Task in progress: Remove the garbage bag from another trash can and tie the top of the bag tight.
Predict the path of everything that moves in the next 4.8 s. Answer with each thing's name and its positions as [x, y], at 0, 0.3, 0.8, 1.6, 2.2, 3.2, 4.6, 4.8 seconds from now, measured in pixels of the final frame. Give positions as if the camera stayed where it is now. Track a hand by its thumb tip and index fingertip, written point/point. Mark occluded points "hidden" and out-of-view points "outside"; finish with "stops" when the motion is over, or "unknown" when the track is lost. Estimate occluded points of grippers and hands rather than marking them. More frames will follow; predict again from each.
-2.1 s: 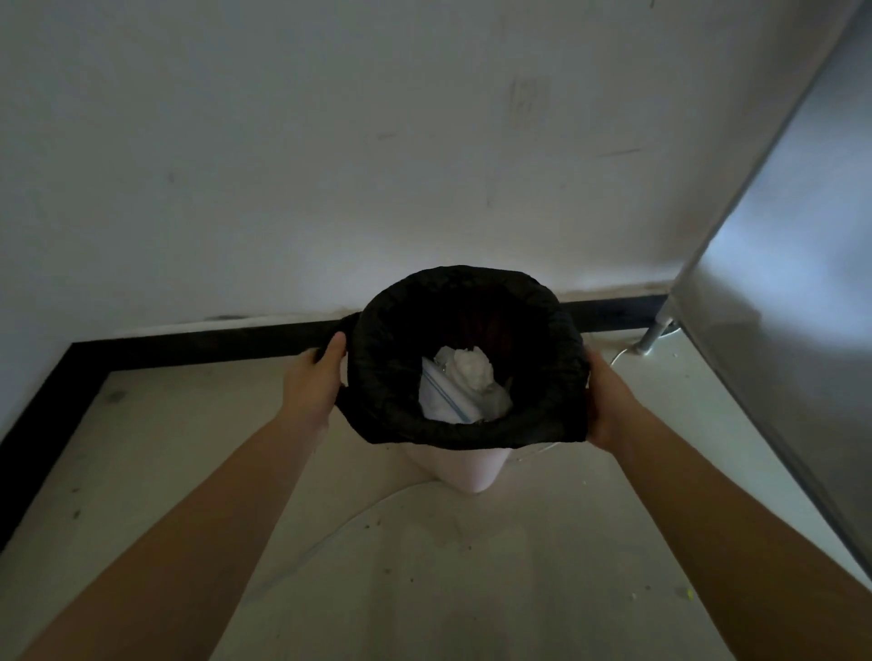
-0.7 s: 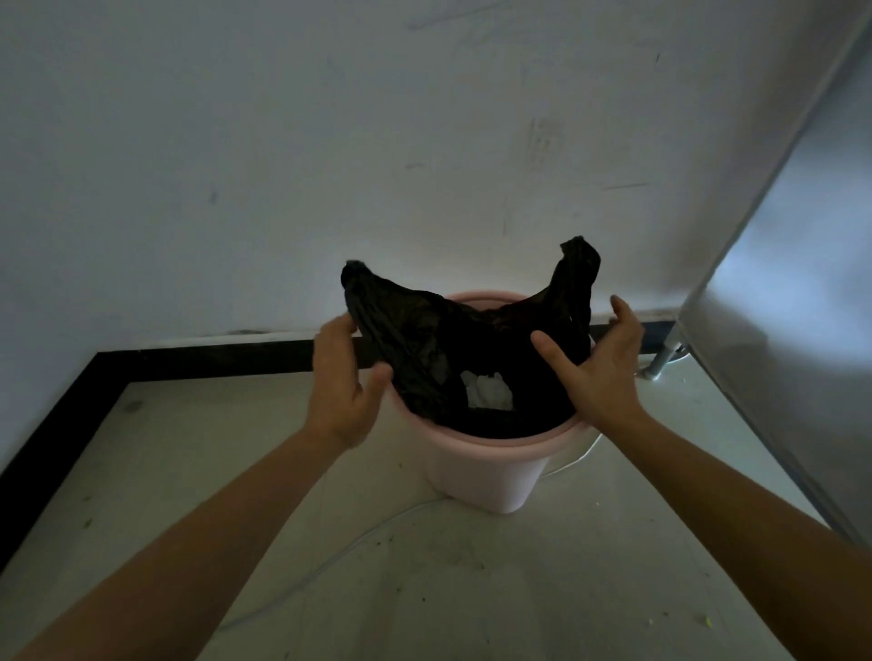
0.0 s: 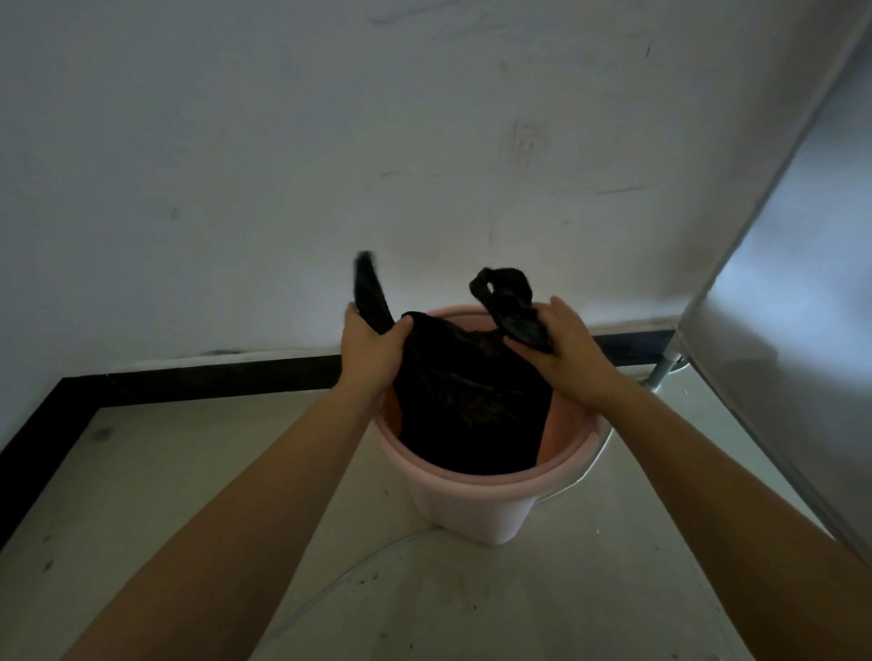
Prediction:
black garbage bag: [473, 395] [456, 358] [226, 192] [246, 525] [243, 518] [272, 538] [210, 541] [211, 508]
left hand: [413, 316]/[375, 309] [336, 222]/[352, 213] outside [108, 399]/[129, 402] [158, 429]/[174, 419] [217, 487]/[227, 454] [176, 423]/[164, 418] [181, 442]/[160, 431]
right hand: [506, 339]/[522, 335] [526, 214]/[523, 238] outside [305, 442]/[296, 450] [287, 467]/[292, 466] [271, 448]/[288, 467] [257, 448]/[253, 464] [259, 426]/[272, 411]

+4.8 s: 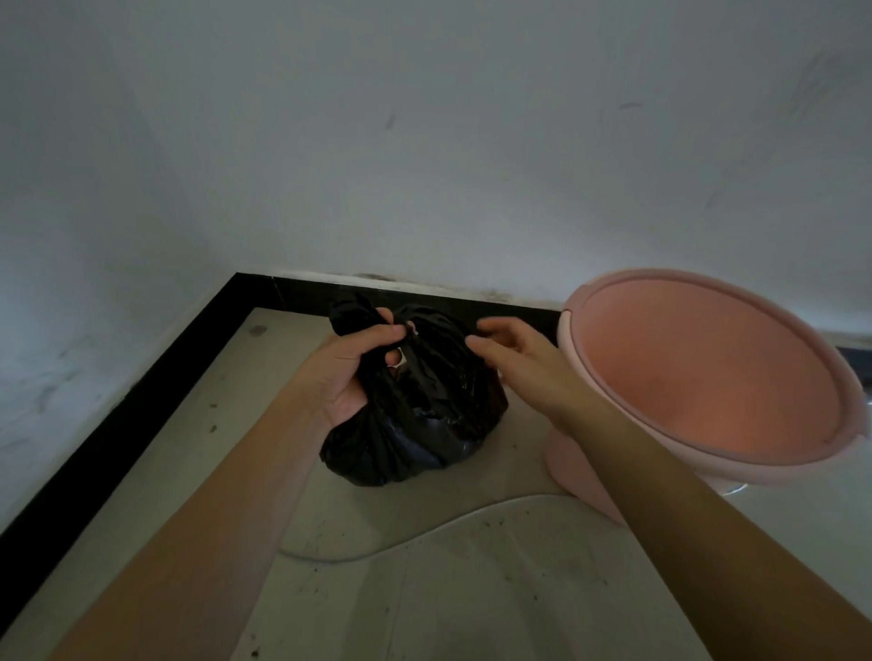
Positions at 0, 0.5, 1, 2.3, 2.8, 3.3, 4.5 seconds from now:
black garbage bag: [416, 406] [443, 438] [453, 441] [435, 461] [452, 453] [448, 442] [418, 477]
left hand: [405, 335]/[391, 320] [404, 358]/[399, 344] [405, 362]/[412, 340] [321, 382]/[303, 395] [398, 400]/[389, 406] [388, 365]/[394, 369] [383, 427]/[374, 435]
right hand: [468, 340]/[470, 331] [458, 360]/[451, 370] [479, 331]/[453, 343] [484, 409]/[509, 419] [479, 399]/[506, 394] [484, 356]/[470, 368] [446, 445]/[455, 418]

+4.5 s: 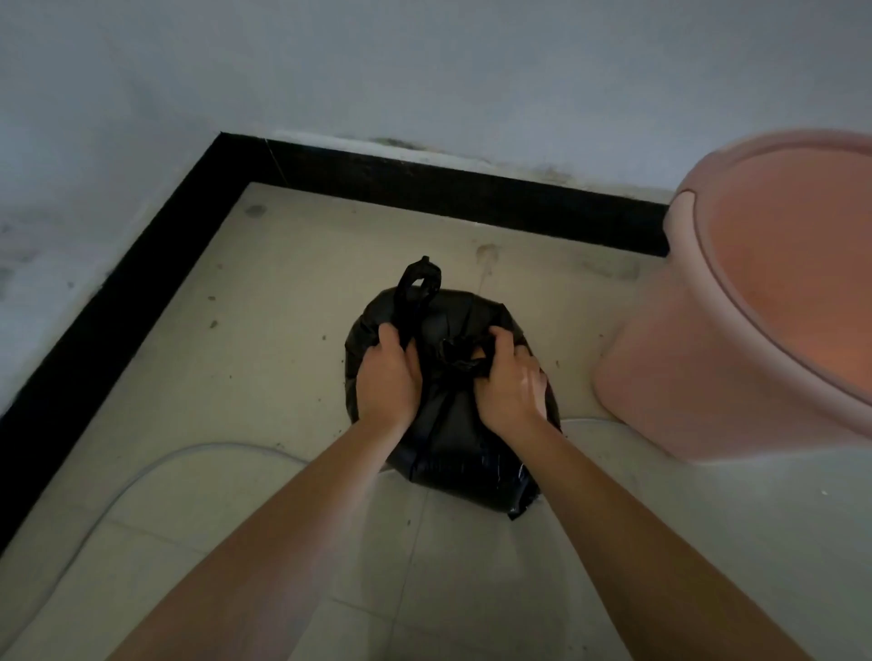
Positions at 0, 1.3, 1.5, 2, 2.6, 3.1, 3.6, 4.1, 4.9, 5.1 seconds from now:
black garbage bag: [447, 395] [486, 396] [484, 395] [490, 399] [484, 377] [470, 373] [475, 399] [467, 400] [488, 393] [491, 392]
left hand: [407, 337]/[396, 345] [405, 265]/[419, 273] [454, 308]/[441, 301] [447, 263]/[481, 292] [409, 246]/[418, 298] [458, 331]/[413, 312] [420, 309]/[421, 304] [431, 312]/[444, 298] [466, 324]/[443, 311] [450, 326]/[434, 318]
right hand: [481, 361]/[493, 330] [482, 335]/[476, 343] [509, 312]/[495, 321] [488, 311]/[489, 284] [566, 213]/[535, 243] [532, 286]/[561, 242] [492, 342]/[467, 333] [490, 341]/[462, 310] [487, 287]/[472, 281] [513, 304]/[514, 312]

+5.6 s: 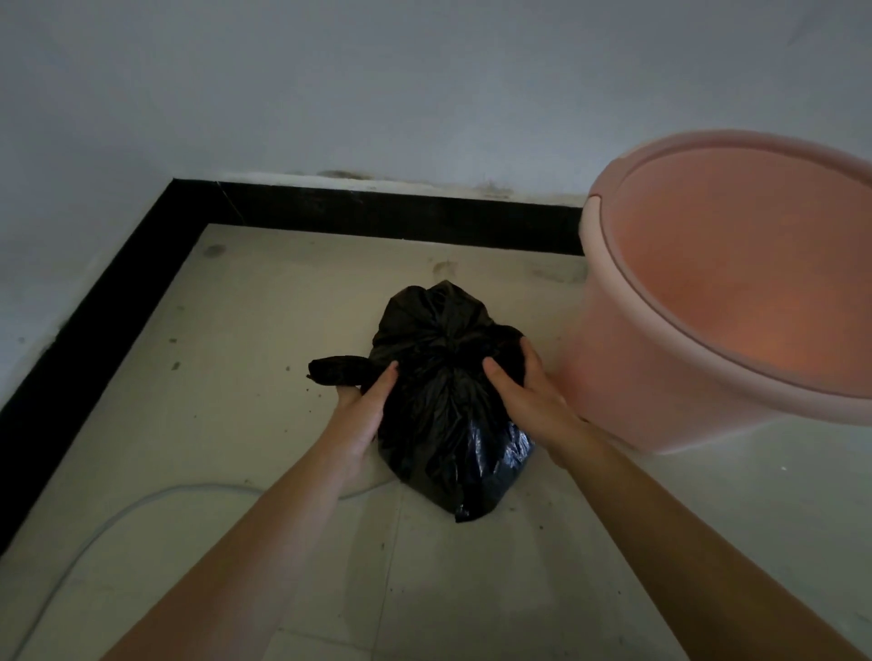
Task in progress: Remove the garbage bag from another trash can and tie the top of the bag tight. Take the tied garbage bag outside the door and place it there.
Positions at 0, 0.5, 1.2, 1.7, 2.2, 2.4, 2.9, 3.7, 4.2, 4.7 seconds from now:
left hand: [402, 361]/[357, 364] [377, 399]/[396, 400] unknown
right hand: [484, 357]/[519, 334] [495, 399]/[499, 369] unknown

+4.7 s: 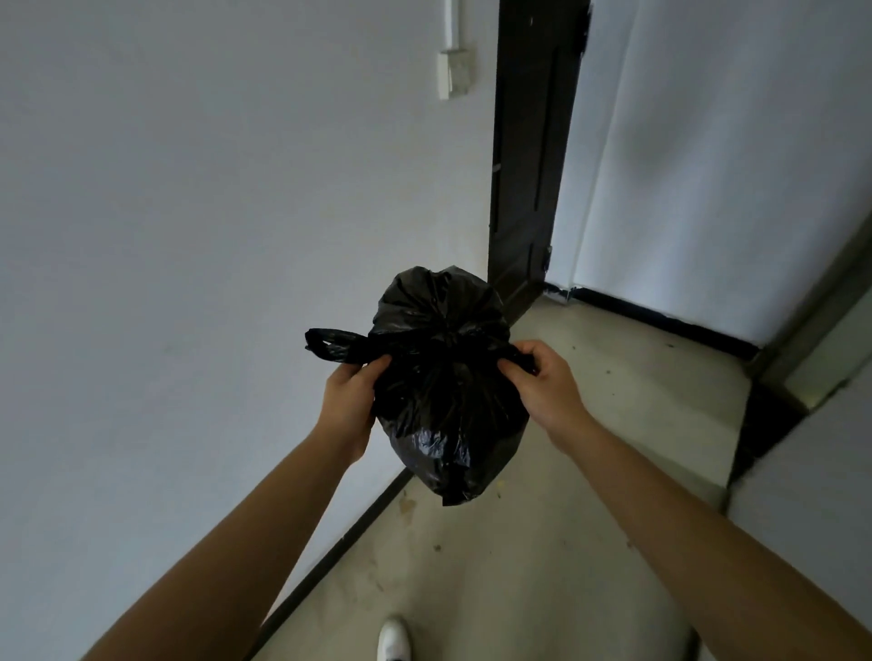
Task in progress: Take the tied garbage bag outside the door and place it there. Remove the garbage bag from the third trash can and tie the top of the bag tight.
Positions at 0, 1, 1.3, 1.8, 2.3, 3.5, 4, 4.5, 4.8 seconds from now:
black garbage bag: [446, 382] [447, 476] [439, 481] [442, 431] hidden hidden hidden hidden hidden
left hand: [388, 359]/[389, 349] [425, 467]/[426, 469] [419, 478]/[421, 480] [424, 402]/[423, 412] [397, 100]/[391, 101] unknown
right hand: [500, 360]/[501, 358] [469, 470]/[469, 470] [462, 482]/[461, 481] [478, 410]/[477, 415] [488, 124]/[490, 124] unknown

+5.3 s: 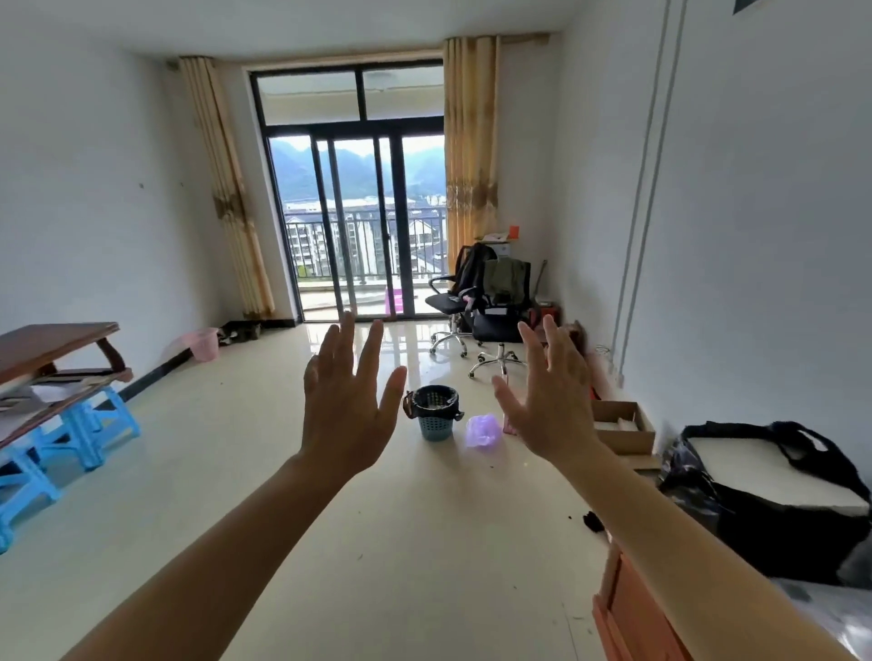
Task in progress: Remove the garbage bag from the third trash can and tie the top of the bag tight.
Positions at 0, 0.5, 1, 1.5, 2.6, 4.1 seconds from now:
black garbage bag with yellow scraps: [433, 402] [433, 402] [433, 402] [433, 402] [433, 402] [433, 366]
left hand: [397, 371]/[375, 325] [354, 290]/[345, 274] [405, 279]/[398, 271] [405, 285]/[398, 276] [418, 359]/[408, 359] [416, 357]/[415, 356]
right hand: [496, 376]/[524, 327] [414, 304]/[426, 275] [448, 292]/[457, 276] [440, 288]/[447, 279] [453, 365]/[460, 368] [454, 354]/[455, 358]

